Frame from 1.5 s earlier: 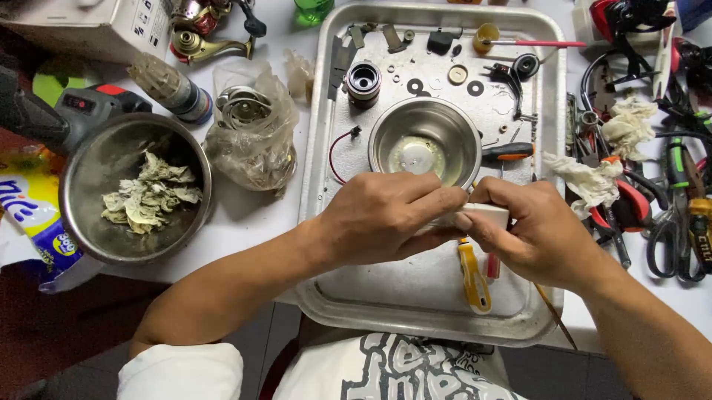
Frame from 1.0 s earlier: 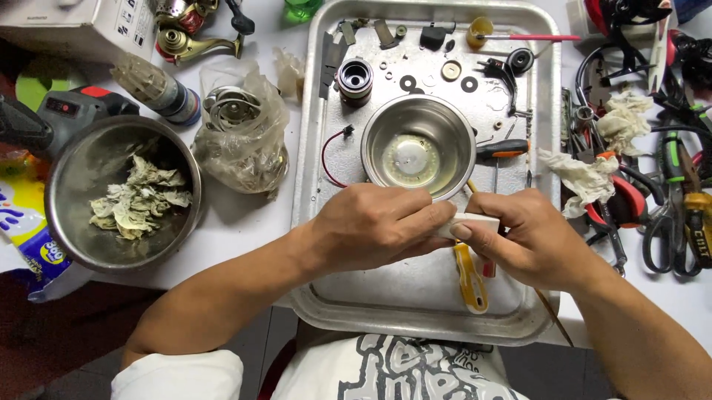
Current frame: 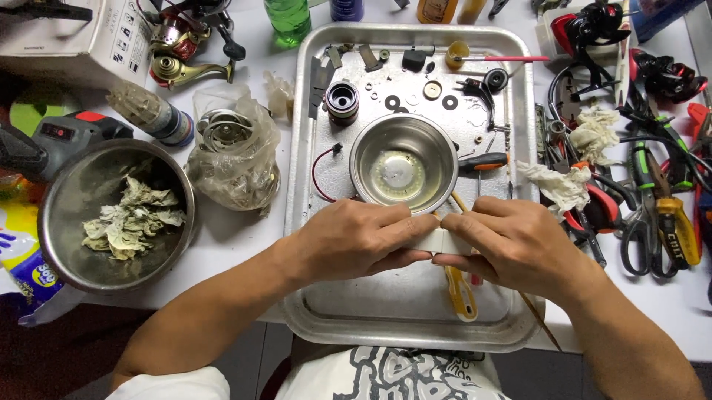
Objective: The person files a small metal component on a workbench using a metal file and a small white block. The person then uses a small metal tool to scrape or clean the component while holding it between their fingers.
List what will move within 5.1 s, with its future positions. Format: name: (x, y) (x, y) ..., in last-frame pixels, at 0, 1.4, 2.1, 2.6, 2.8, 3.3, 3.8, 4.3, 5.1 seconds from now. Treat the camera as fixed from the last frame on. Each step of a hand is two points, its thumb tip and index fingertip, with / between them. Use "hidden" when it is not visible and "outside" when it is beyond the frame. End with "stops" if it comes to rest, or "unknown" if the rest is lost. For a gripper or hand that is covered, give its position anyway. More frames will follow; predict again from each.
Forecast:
white plastic blade case: (416, 240) (418, 260) (415, 241) (416, 237) (415, 236) (411, 230) (417, 229) (404, 213) (388, 205)
small white plastic case cap: (454, 242) (445, 270) (503, 242) hidden hidden hidden hidden hidden hidden
long flat steel cutter blade: hidden hidden hidden (453, 240) (447, 237) (450, 227) (467, 237) (480, 235) (516, 193)
left hand: (425, 251)/(438, 219) (421, 286)/(417, 262) (428, 265)/(397, 246) (426, 256)/(407, 251) (426, 255)/(403, 250) (424, 246)/(412, 232) (423, 243)/(426, 213) (406, 214)/(415, 195) (392, 202)/(409, 187)
right hand: (440, 251)/(442, 221) (429, 274)/(438, 267) (482, 253)/(467, 248) (455, 250)/(452, 236) (454, 247)/(457, 240) (467, 249)/(469, 220) (491, 248)/(496, 232) (529, 248)/(536, 238) (570, 203)/(584, 197)

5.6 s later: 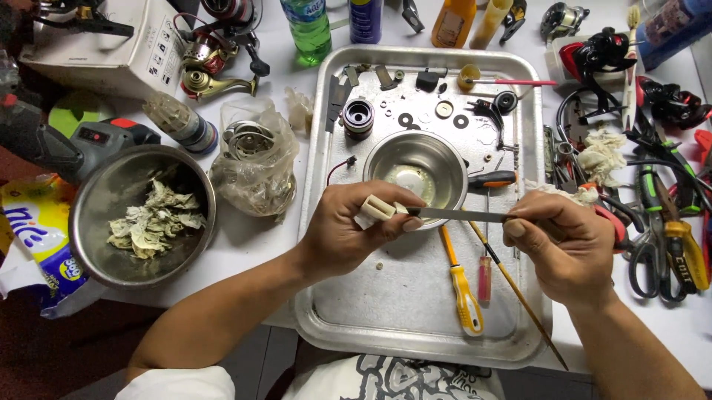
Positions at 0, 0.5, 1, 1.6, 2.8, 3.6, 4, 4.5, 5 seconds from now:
white plastic blade case: (375, 211) (373, 255) (372, 254) (375, 197) (373, 205) (371, 200) (346, 184) (382, 219) (422, 243)
long flat steel cutter blade: (462, 216) (455, 240) (454, 240) (455, 227) (459, 229) (458, 206) (419, 265) (399, 276) (399, 277)
left hand: (412, 225)/(417, 207) (408, 244)/(415, 232) (411, 245)/(415, 235) (409, 207)/(418, 203) (405, 218)/(413, 208) (411, 215)/(415, 213) (385, 195)/(377, 196) (398, 224)/(410, 210) (419, 263)/(426, 240)
right hand: (512, 231)/(513, 221) (504, 243)/(507, 231) (495, 241)/(504, 229) (504, 272)/(501, 244) (512, 249)/(503, 234) (518, 215)/(503, 211) (459, 254)/(451, 256) (432, 258)/(431, 253) (492, 222)/(469, 189)

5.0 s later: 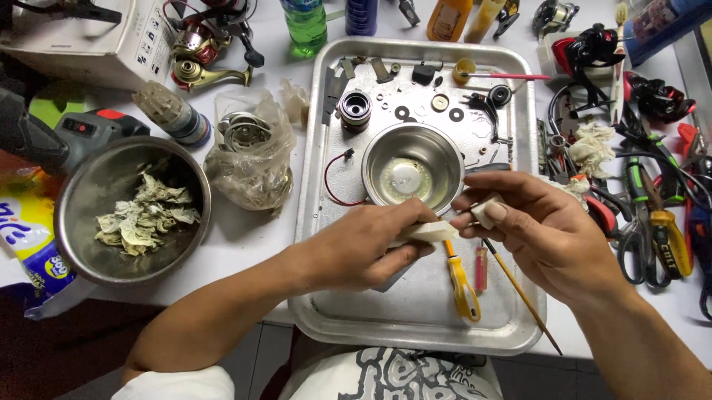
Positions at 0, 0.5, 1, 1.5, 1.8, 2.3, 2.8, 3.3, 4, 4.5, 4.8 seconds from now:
white plastic blade case: (425, 233) (424, 224) (422, 225) (426, 239) (444, 232) (530, 173) (617, 114) stops
small white plastic case cap: (485, 212) (481, 217) (468, 227) (456, 242) (497, 242) hidden hidden hidden hidden hidden hidden
long flat steel cutter blade: (392, 279) (392, 279) (392, 279) (392, 279) (392, 279) (392, 279) (392, 279) (392, 279) (402, 264) (423, 281) (408, 281)
left hand: (422, 254)/(428, 230) (418, 244)/(432, 226) (419, 242)/(426, 230) (427, 255)/(436, 243) (440, 247)/(449, 225) (401, 231)/(384, 225) (383, 294)/(369, 265) (373, 292)/(357, 268) (379, 289)/(369, 264) (382, 264)/(375, 282) (379, 277)/(380, 271)
right hand: (494, 211)/(470, 180) (460, 234)/(467, 209) (455, 244)/(461, 223) (449, 250)/(454, 239) (470, 240)/(468, 228) unknown

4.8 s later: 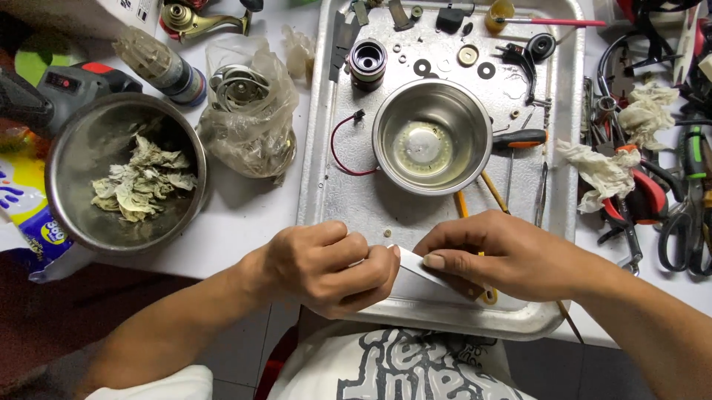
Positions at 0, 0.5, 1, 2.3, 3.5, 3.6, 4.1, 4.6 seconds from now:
long flat steel cutter blade: (425, 270) (430, 259) (420, 237) (395, 230) (390, 230) stops
left hand: (391, 262)/(393, 254) (390, 247)/(365, 239) (384, 274)/(368, 259) (383, 259)/(363, 254) (365, 265)/(352, 261) (364, 266)/(350, 262) (364, 274)/(354, 261) (366, 276)/(354, 260)
right hand: (428, 262)/(421, 281) (431, 259)/(426, 257) (431, 255)/(425, 233) (415, 258)/(394, 218) stops

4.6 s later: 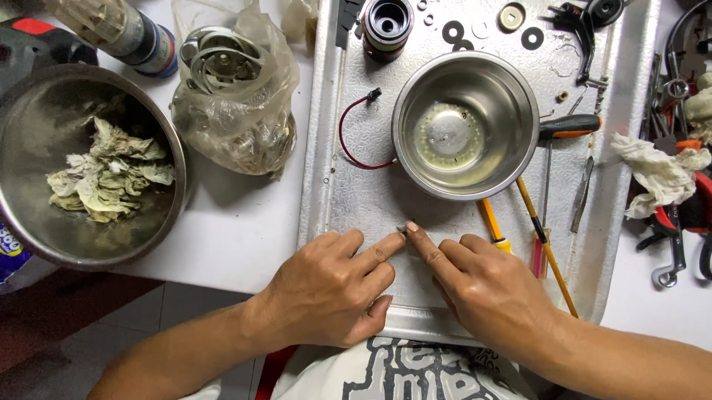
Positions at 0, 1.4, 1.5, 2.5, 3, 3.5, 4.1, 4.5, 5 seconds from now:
long flat steel cutter blade: (406, 236) (422, 244) (419, 252) (412, 243) (411, 243) (407, 241) (405, 238) (403, 237) (426, 244)
left hand: (385, 295)/(372, 277) (382, 290)/(365, 294) (380, 285)/(364, 289) (383, 289)/(366, 289) (389, 284)/(367, 292) (395, 290)/(363, 294) (389, 297)/(361, 292) (389, 297)/(364, 289) (396, 290)/(365, 300)
right hand: (436, 269)/(412, 227) (443, 283)/(423, 236) (444, 292)/(421, 246) (438, 272)/(413, 230) (438, 265)/(413, 229) (439, 268)/(409, 230) (436, 273)/(409, 230) (439, 273)/(408, 232) (451, 283)/(428, 234)

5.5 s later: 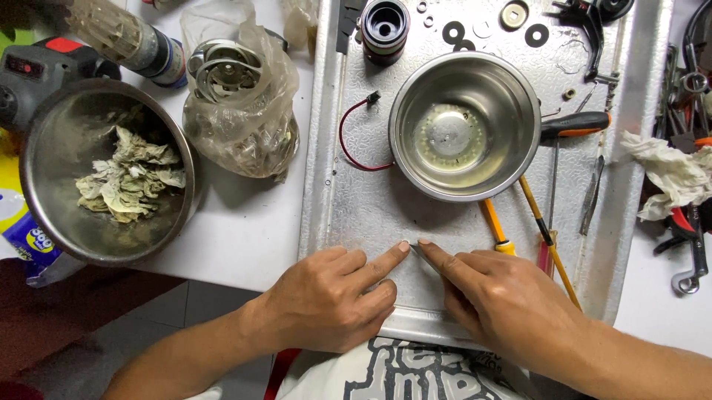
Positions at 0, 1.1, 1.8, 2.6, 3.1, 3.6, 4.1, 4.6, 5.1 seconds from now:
long flat steel cutter blade: (419, 253) (409, 246) (406, 245) (402, 241) (401, 242) (401, 241) (421, 245) (418, 249) (416, 247)
left hand: (389, 294)/(367, 298) (381, 294)/(357, 299) (380, 294)/(359, 296) (378, 290)/(357, 294) (375, 292)/(357, 292) (376, 294)/(356, 295) (377, 290)/(358, 295) (383, 290)/(374, 287) (381, 283)/(368, 282)
right hand: (445, 293)/(420, 242) (437, 270)/(407, 232) (439, 270)/(404, 231) (440, 269)/(405, 231) (442, 270)/(406, 232) (438, 265)/(406, 229) (455, 283)/(421, 235) (452, 286)/(420, 241) (450, 287)/(418, 239)

